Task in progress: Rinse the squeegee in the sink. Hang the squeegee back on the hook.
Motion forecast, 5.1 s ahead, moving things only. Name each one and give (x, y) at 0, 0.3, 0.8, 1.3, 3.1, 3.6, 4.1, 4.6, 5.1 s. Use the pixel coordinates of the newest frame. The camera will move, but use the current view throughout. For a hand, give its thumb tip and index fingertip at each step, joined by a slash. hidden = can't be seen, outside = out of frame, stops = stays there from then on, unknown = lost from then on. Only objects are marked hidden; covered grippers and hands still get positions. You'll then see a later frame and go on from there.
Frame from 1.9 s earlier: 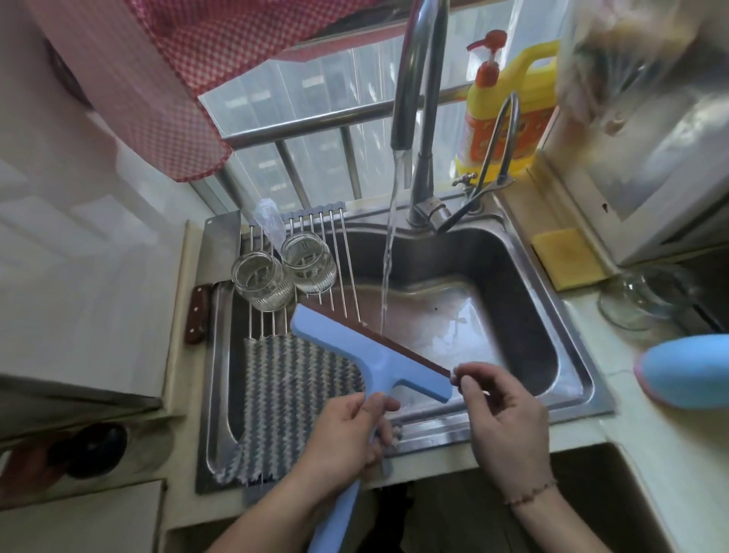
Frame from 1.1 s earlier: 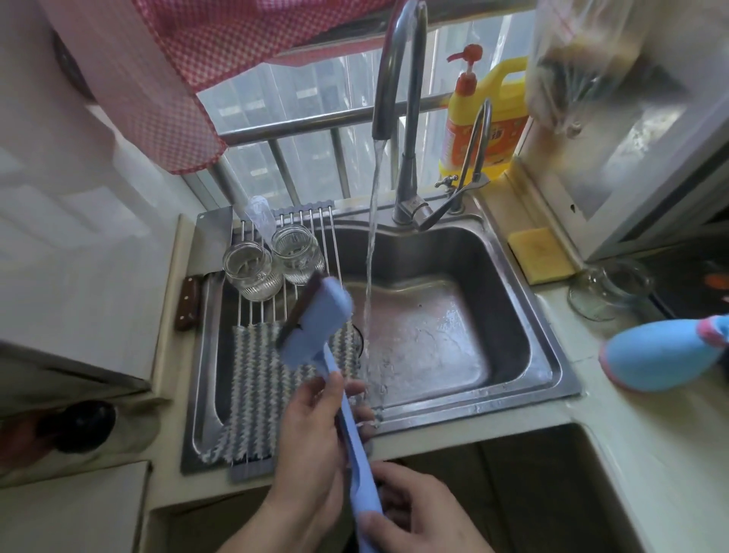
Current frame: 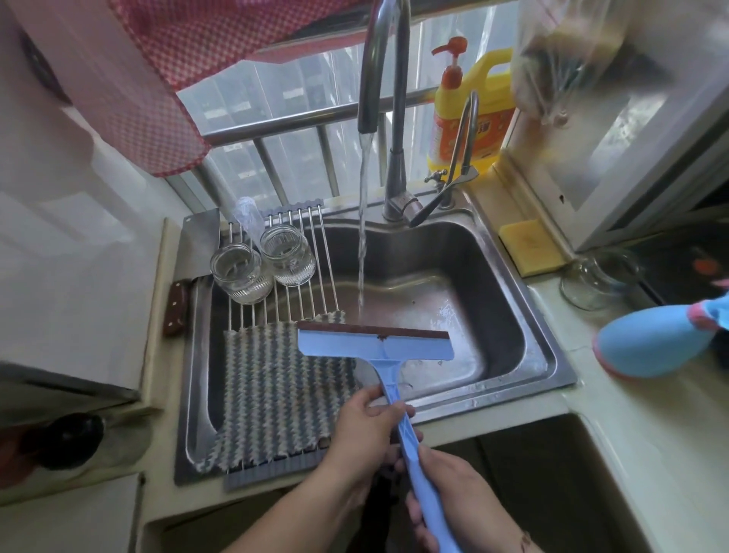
blue squeegee: (388, 374) (407, 367) (420, 362) (410, 348) (465, 307) outside hidden hidden hidden
left hand: (402, 403)/(400, 392) (421, 412)/(433, 416) (445, 423)/(454, 430) (434, 408)/(439, 413) unknown
right hand: (417, 446)/(394, 476) (416, 429)/(404, 467) (473, 170)/(468, 185) (457, 246)/(455, 255) (489, 351)/(464, 341) outside unknown

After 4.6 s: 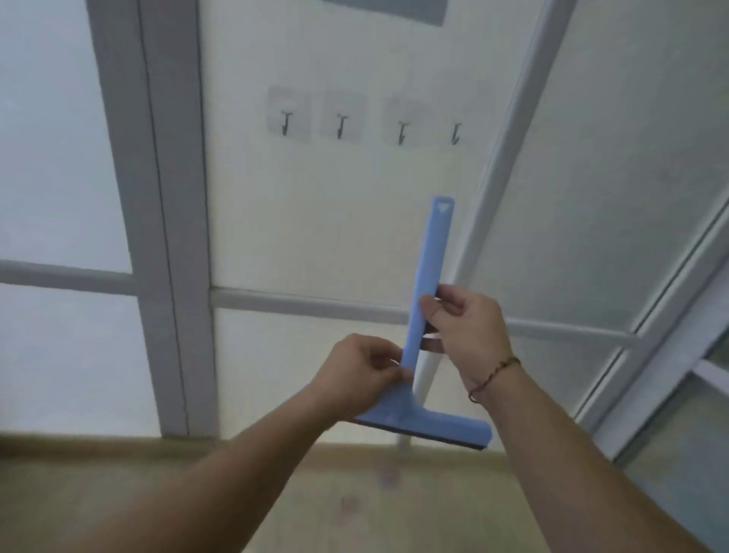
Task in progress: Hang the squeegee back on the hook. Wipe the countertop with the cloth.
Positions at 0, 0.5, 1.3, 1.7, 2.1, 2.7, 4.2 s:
blue squeegee: (411, 359) (458, 272) (442, 277) (441, 281) hidden hidden hidden
left hand: (407, 374)/(408, 374) (447, 280)/(453, 280) (428, 294)/(420, 280) (361, 393)/(352, 380) outside unknown
right hand: (419, 298)/(415, 297) (451, 213)/(447, 214) (438, 245)/(441, 232) (451, 350)/(449, 342) outside unknown

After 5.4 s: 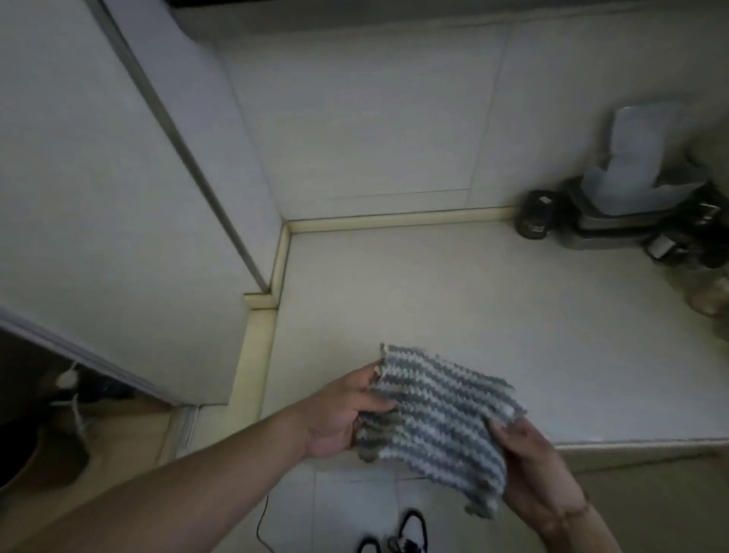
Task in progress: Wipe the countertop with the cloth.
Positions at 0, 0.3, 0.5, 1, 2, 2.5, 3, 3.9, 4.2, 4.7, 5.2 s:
gray striped knit cloth: (439, 420) (344, 400) (296, 398) (273, 396) (373, 393) (426, 394) (477, 393) (544, 388) (568, 388) (596, 384) (598, 388)
left hand: (402, 406)/(419, 379) (289, 382)/(307, 372) (253, 336)/(273, 347) (281, 346)/(283, 345) (367, 340)/(372, 346) (408, 339)/(414, 342) (463, 341)/(466, 337) (520, 345)/(523, 341) (533, 339)/(541, 337) (561, 335)/(565, 335) (574, 375)/(578, 351)
right hand: (473, 421)/(451, 396) (395, 420)/(398, 416) (333, 437)/(323, 428) (260, 470)/(259, 444) (386, 460)/(379, 441) (455, 452)/(445, 442) (512, 453)/(503, 441) (588, 446)/(584, 438) (623, 443)/(616, 435) (668, 435)/(654, 424) (625, 433)/(642, 425)

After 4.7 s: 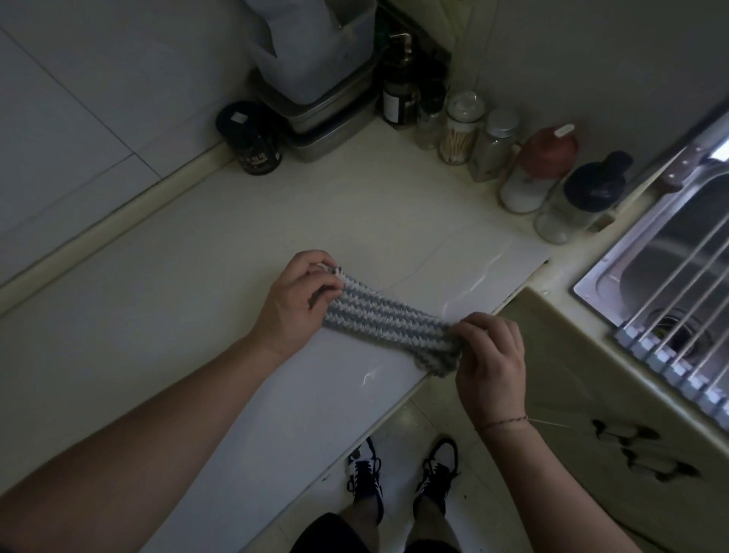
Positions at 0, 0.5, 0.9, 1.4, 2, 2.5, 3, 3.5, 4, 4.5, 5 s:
gray striped knit cloth: (390, 323) (395, 323) (400, 315) (492, 279) outside outside outside outside outside outside outside
left hand: (334, 287)/(336, 287) (366, 327)/(361, 291) (366, 318)/(367, 293) (440, 301)/(447, 278) outside outside outside outside outside outside outside
right hand: (469, 334)/(456, 327) (436, 356)/(448, 334) (446, 326)/(444, 319) (576, 270)/(567, 261) outside outside outside outside outside outside outside

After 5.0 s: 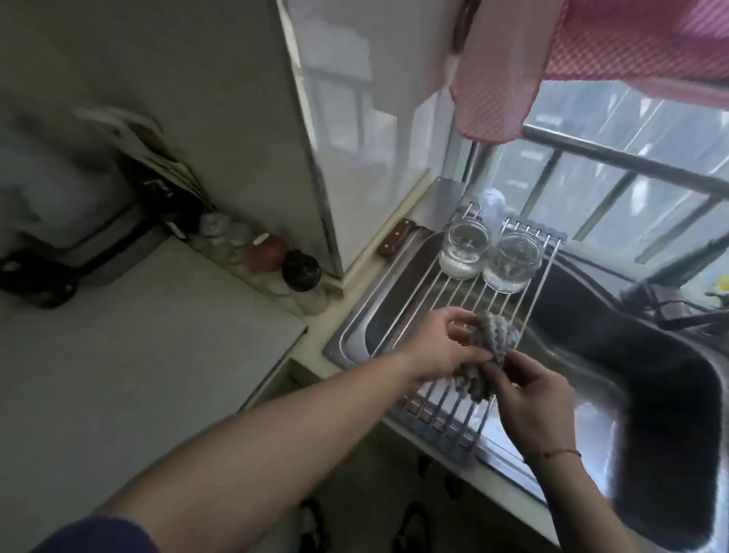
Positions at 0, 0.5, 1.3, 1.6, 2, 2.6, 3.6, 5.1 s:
gray striped knit cloth: (487, 351) (301, 385) (250, 308) (247, 312) (218, 347) (164, 404) (43, 530) outside
left hand: (484, 361)/(479, 322) (268, 378)/(284, 372) (223, 297)/(233, 290) (219, 314)/(231, 300) (188, 328)/(198, 326) (135, 385)/(149, 381) outside/(28, 534) outside
right hand: (483, 362)/(481, 354) (324, 391)/(332, 394) (272, 341)/(270, 322) (285, 344)/(277, 331) (251, 381)/(244, 370) (193, 451)/(189, 433) outside/(80, 528) outside

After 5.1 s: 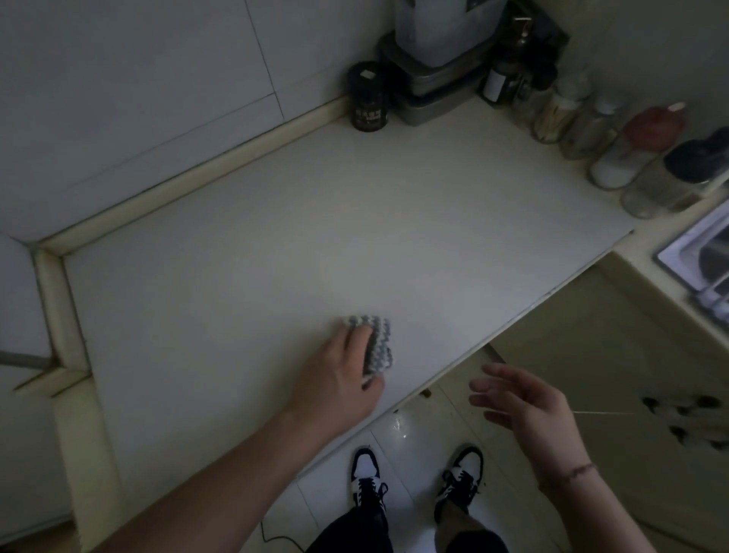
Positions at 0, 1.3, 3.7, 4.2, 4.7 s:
gray striped knit cloth: (371, 344) outside hidden hidden outside
left hand: (380, 371)/(366, 326) outside unknown
right hand: (494, 396)/(479, 372) outside unknown

